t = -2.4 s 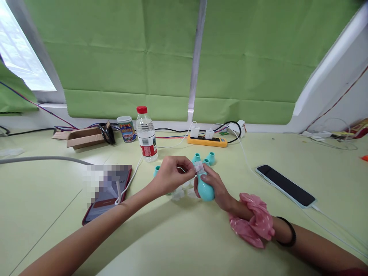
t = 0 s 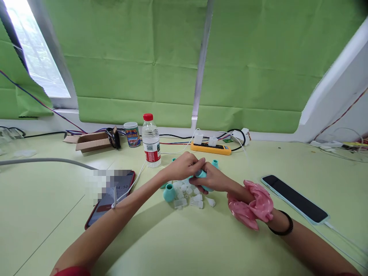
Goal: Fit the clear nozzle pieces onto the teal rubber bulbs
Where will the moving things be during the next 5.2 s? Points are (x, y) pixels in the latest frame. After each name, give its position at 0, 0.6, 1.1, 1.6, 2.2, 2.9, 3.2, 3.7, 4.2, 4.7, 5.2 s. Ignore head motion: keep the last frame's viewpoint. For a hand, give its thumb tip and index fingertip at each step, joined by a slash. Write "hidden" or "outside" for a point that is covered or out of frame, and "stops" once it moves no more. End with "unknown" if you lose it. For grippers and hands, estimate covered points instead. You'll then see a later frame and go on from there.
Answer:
teal rubber bulb: (202, 177) (211, 163) (189, 158) (186, 161) stops
teal rubber bulb: (200, 166) (200, 166) (200, 166) (200, 166) (198, 159) stops
teal rubber bulb: (198, 176) (198, 176) (198, 176) (198, 176) (198, 176) (200, 167) (210, 151) (208, 159) stops
teal rubber bulb: (188, 174) (188, 174) (188, 174) (188, 174) (188, 174) (197, 141) (192, 146) (211, 145) (216, 162) (218, 162) (219, 162)
teal rubber bulb: (215, 164) (215, 164) (215, 164) (215, 164) (215, 164) (215, 164) (215, 164) (217, 165) (227, 162) stops
teal rubber bulb: (209, 174) (209, 174) (209, 174) (209, 174) (209, 174) (209, 174) (209, 174) (209, 174) (209, 174) (209, 174) (234, 173)
left hand: (207, 162)/(191, 173) (184, 171)/(175, 173) (176, 156)/(178, 154) (179, 160)/(178, 156) (191, 160)/(190, 155) (198, 137)/(194, 135) (195, 140)/(192, 138) (214, 141)/(211, 138) (222, 159)/(221, 156) (216, 154)/(218, 149) (174, 193)/(179, 185)
right hand: (190, 184)/(194, 183) (205, 159)/(207, 163) (182, 157)/(187, 157) (188, 159)/(188, 153) (198, 156)/(195, 155) (202, 167)/(199, 163) (210, 150)/(209, 147) (215, 164)/(214, 159) (226, 161)/(229, 160) (214, 171)/(214, 164) (234, 171)/(236, 170)

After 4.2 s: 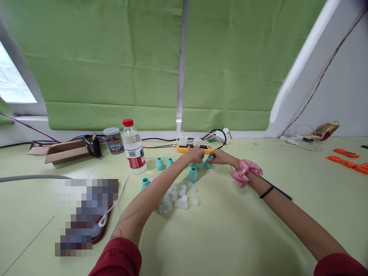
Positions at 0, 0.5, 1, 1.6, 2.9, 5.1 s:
teal rubber bulb: (193, 174) (193, 174) (214, 172) stops
teal rubber bulb: (154, 200) (154, 200) (156, 199) (180, 174) (196, 169) (195, 168)
teal rubber bulb: (145, 184) hidden hidden hidden (183, 171) (183, 170)
left hand: (204, 160)/(204, 156) (197, 156)/(200, 151) (157, 199)/(162, 190) (181, 175)/(184, 168) (186, 171)/(187, 163) (166, 203)/(166, 202)
right hand: (208, 161)/(211, 160) (196, 172)/(197, 165) (215, 170)/(217, 169) (186, 179)/(188, 173) (195, 169)/(197, 166) unknown

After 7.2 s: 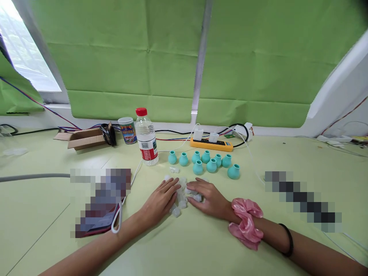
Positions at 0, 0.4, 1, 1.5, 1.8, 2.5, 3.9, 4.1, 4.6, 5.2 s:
clear nozzle piece: hidden hidden hidden hidden hidden hidden (196, 188) (191, 183) (185, 197) (184, 203)
pile of clear nozzle pieces: (183, 194) (183, 191) (181, 187) (181, 186) (180, 184) (180, 184) (174, 182) stops
left hand: (177, 195)/(182, 186) (179, 204)/(186, 192) (174, 201)/(185, 191) (177, 201)/(186, 193) (179, 204)/(184, 201) (182, 202)/(182, 202) (183, 205)/(190, 204) (193, 252)/(201, 253) (179, 207)/(184, 208) (178, 203)/(184, 196)
right hand: (189, 199)/(185, 190) (191, 204)/(187, 195) (192, 199)/(184, 190) (193, 197)/(185, 191) (191, 197)/(187, 184) (188, 199)/(188, 179) (195, 191)/(191, 187) (195, 186)/(193, 180) (190, 199)/(193, 196) (187, 201)/(190, 201)

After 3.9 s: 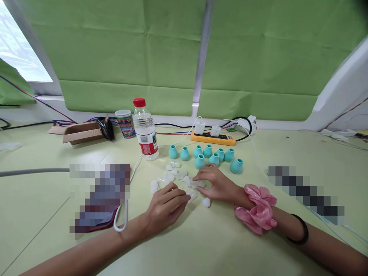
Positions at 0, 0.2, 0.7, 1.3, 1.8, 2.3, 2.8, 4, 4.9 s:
clear nozzle piece: (198, 184) (192, 179) (187, 195) (186, 201) (186, 199) (186, 200) (187, 201) (180, 206) (177, 191)
left hand: (185, 203)/(192, 201) (196, 253)/(206, 255) (181, 204)/(186, 205) (179, 201)/(186, 194) (181, 201)/(188, 195) (178, 203)/(188, 195) (181, 204)/(187, 196) (189, 215)/(180, 207) (175, 185)/(181, 186)
right hand: (197, 187)/(193, 183) (197, 182)/(195, 176) (193, 197)/(195, 193) (190, 199)/(192, 198) (190, 196)/(191, 196) (190, 195)/(190, 195) (190, 195)/(188, 197) (187, 216)/(186, 203) (195, 178)/(195, 158)

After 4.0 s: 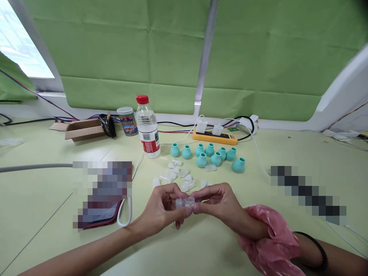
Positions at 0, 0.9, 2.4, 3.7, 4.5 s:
teal rubber bulb: (201, 160) (201, 160) (197, 213) (190, 213) (190, 224)
clear nozzle piece: (185, 202) (181, 188) (182, 209) (186, 191) (197, 224)
left hand: (194, 212)/(184, 204) (180, 182)/(184, 183) (178, 191)/(176, 208) (184, 200)/(186, 192) (190, 225)/(191, 219)
right hand: (192, 212)/(190, 200) (199, 176)/(198, 156) (195, 209)/(188, 204) (190, 208)/(182, 199) (193, 181)/(192, 180)

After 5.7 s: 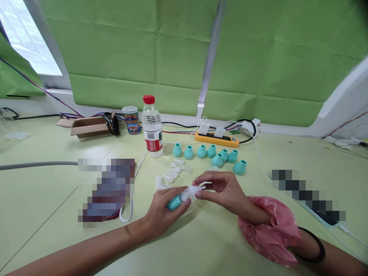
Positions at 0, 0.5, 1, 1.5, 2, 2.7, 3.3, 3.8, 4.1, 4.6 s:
teal rubber bulb: (175, 202) (177, 205) (176, 203) (181, 195) (204, 158) stops
clear nozzle piece: (186, 195) (187, 198) (185, 195) (194, 187) (211, 154) (206, 152) stops
translucent nozzle tip: (195, 189) (194, 192) (191, 192) (200, 180) (215, 151) (208, 146) stops
pile of clear nozzle pieces: (177, 175) (177, 175) (177, 175) (177, 175) (177, 175) (183, 177) (193, 191) (186, 191) (184, 186) (184, 184)
left hand: (186, 201)/(188, 191) (187, 205)/(190, 193) (186, 202)/(188, 191) (184, 199)/(184, 179) (189, 211)/(193, 188) (180, 190)/(180, 173) (189, 207)/(188, 178) (189, 205)/(187, 174) (180, 192)/(185, 182) (178, 191)/(185, 180)
right hand: (196, 196)/(194, 184) (197, 199)/(193, 188) (193, 195)/(190, 186) (203, 181)/(202, 172) (218, 148)/(217, 145) (184, 187)/(179, 164) (202, 210)/(195, 180) (185, 201)/(182, 171) (191, 187)/(183, 172) (193, 183)/(188, 177)

